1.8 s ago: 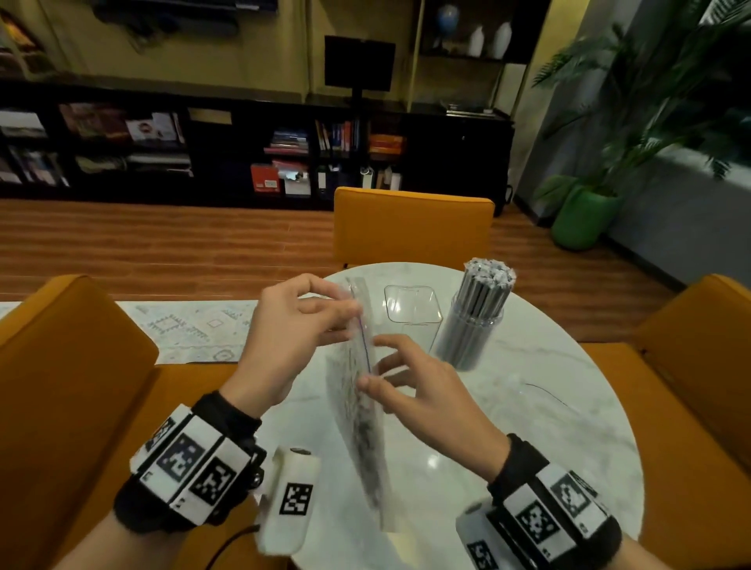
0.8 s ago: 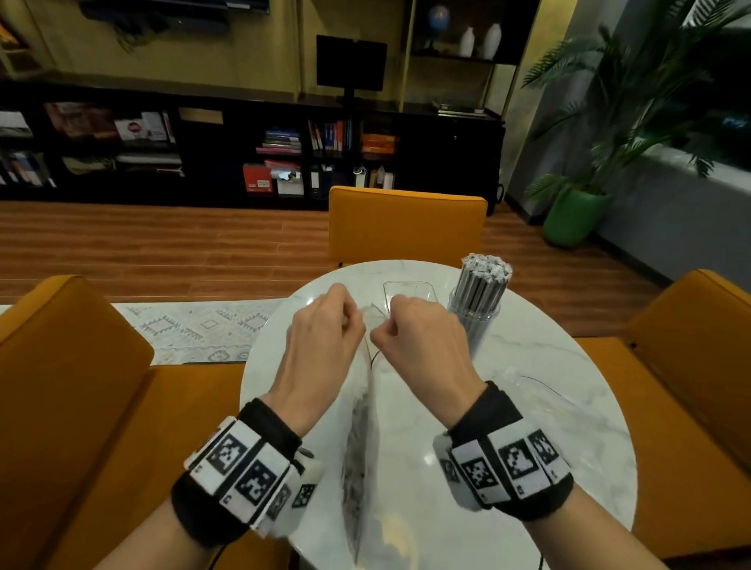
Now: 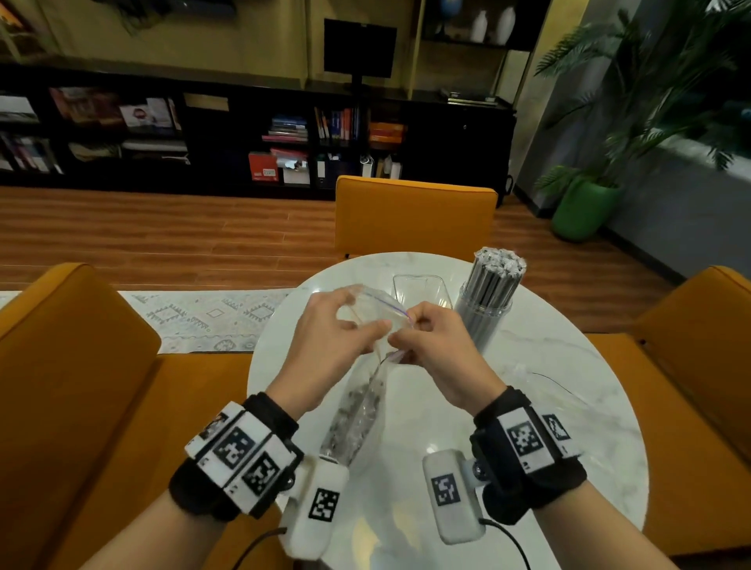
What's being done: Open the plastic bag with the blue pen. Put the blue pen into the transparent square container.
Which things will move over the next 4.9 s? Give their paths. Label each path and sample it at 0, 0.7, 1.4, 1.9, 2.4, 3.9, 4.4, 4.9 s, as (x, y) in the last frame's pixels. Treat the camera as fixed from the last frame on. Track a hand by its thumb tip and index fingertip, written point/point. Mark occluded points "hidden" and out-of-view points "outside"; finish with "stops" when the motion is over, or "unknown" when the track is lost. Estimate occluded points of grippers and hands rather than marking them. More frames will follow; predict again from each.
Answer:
clear zip plastic bag: (361, 382) (381, 362) (382, 406) (386, 436) (386, 481) (395, 434) (400, 398) (403, 388)
bunch of dark wrapped pens: (354, 421) (382, 382) (385, 395) (393, 419) (401, 430) (398, 382) (428, 316) (438, 301)
bunch of dark wrapped pens: hidden hidden hidden hidden hidden hidden (367, 366) (381, 359)
left hand: (376, 316)/(372, 293) (315, 347)/(321, 304) (333, 394)/(333, 349) (371, 384)/(345, 366) (354, 374)/(346, 391) (387, 424)/(379, 394) (390, 393)/(378, 364) (400, 377)/(386, 349)
right hand: (390, 338)/(403, 328) (445, 369)/(437, 348) (443, 378)/(430, 386) (433, 377)/(418, 374) (435, 403)/(423, 419) (386, 387)/(396, 332) (437, 278)/(426, 270) (441, 261)/(441, 262)

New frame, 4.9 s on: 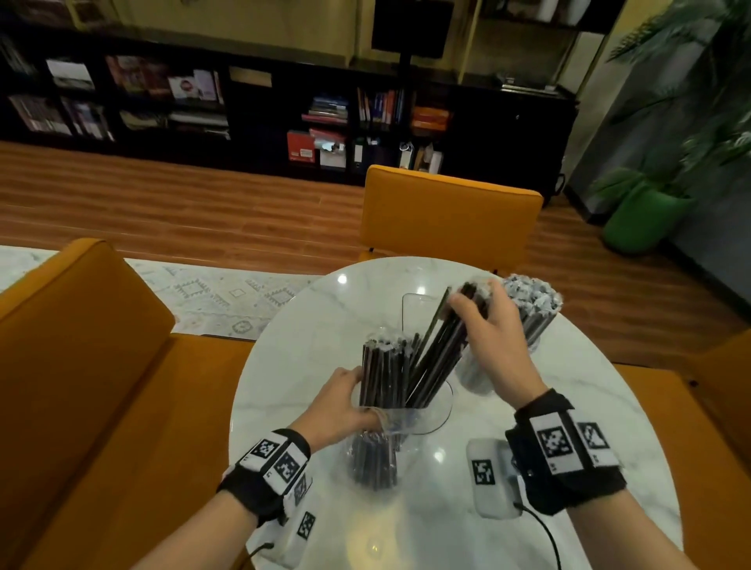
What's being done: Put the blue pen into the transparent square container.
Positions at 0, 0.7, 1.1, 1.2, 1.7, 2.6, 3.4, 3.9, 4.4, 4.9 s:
clear zip plastic bag: (393, 433) (404, 439) (401, 436) (399, 435) (393, 436) (381, 437) (374, 441) (377, 442) (390, 461) (403, 436)
bunch of dark wrapped pens: (444, 343) (471, 343) (510, 293) (512, 289) (479, 302) (441, 316) (423, 312) stops
bunch of dark wrapped pens: (393, 382) (407, 384) (405, 386) (403, 386) (396, 385) (384, 384) (381, 387) (383, 397) (415, 403) (531, 261)
bunch of dark wrapped pens: (373, 394) (381, 404) (375, 404) (374, 404) (366, 408) (350, 417) (342, 426) (345, 423) (366, 426) (375, 408)
single dark pen: hidden hidden hidden hidden hidden hidden (518, 379) (452, 306) (460, 311) hidden
left hand: (391, 421)/(382, 381) (405, 408)/(397, 378) (392, 406)/(384, 373) (392, 408)/(383, 375) unknown
right hand: (452, 297)/(453, 297) (485, 274)/(488, 286) (562, 175)/(556, 193) (569, 163)/(562, 182) unknown

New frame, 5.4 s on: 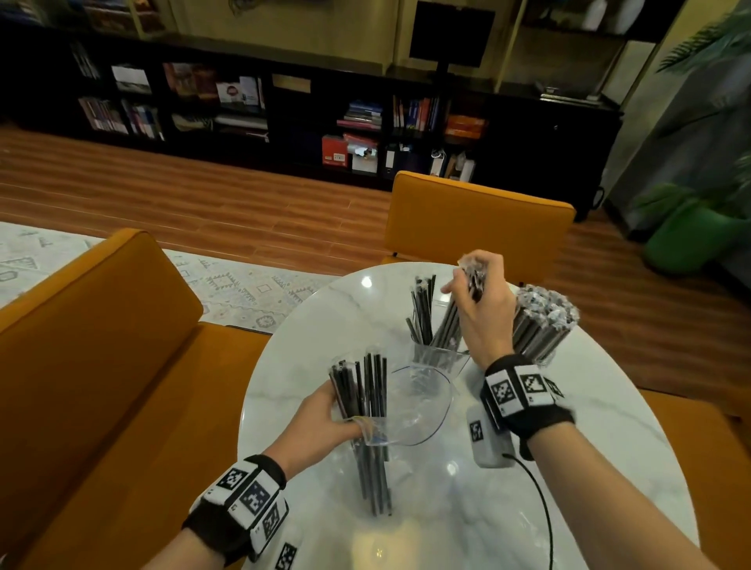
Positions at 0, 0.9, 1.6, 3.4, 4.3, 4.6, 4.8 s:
clear zip plastic bag: (393, 441) (394, 453) (419, 490) (420, 456) stops
bunch of dark wrapped pens: (455, 317) (463, 335) (463, 335) hidden hidden hidden hidden
bunch of dark wrapped pens: (367, 423) (394, 397) (560, 239) (435, 325) hidden hidden hidden
left hand: (371, 425)/(366, 391) (400, 412)/(391, 362) (407, 433)/(402, 405) unknown
right hand: (456, 267)/(460, 260) (368, 408)/(381, 365) (587, 181)/(575, 200) unknown

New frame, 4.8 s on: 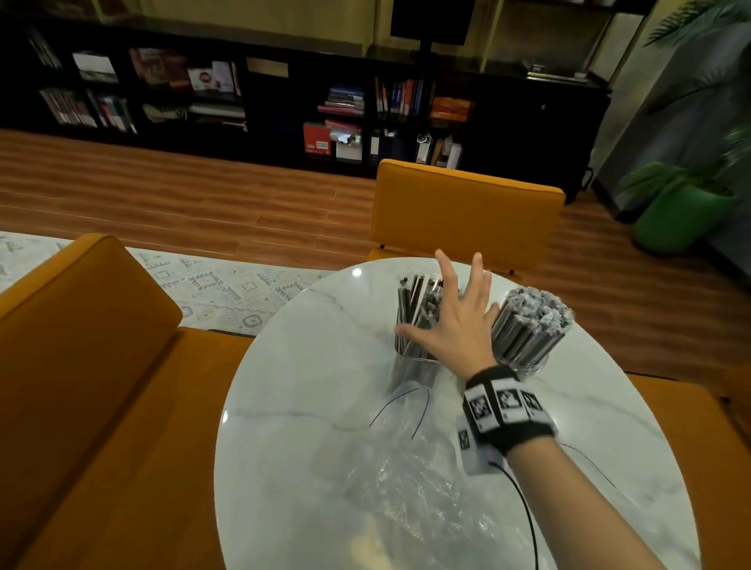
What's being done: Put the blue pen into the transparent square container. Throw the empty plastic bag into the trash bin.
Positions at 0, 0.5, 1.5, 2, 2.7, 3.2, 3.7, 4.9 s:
clear zip plastic bag: (405, 472) (405, 472) (405, 472) (405, 472) (445, 421) (418, 424) (405, 485) (418, 440)
clear zip plastic bag: (544, 522) (544, 522) (544, 522) (544, 522) outside (437, 465) (413, 511) (427, 459)
bunch of dark wrapped pens: (415, 323) (421, 325) (437, 331) stops

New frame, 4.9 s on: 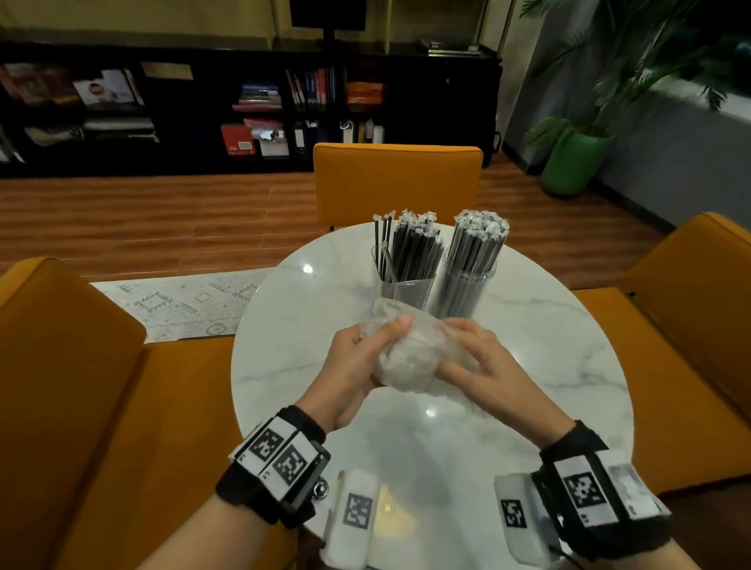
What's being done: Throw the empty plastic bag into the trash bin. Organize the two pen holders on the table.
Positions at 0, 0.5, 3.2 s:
clear zip plastic bag: (413, 350) (465, 413) hidden
clear zip plastic bag: (425, 355) (476, 415) hidden
left hand: (404, 319)/(413, 329) (494, 363)/(530, 390) unknown
right hand: (430, 367)/(422, 350) (518, 415)/(500, 351) unknown

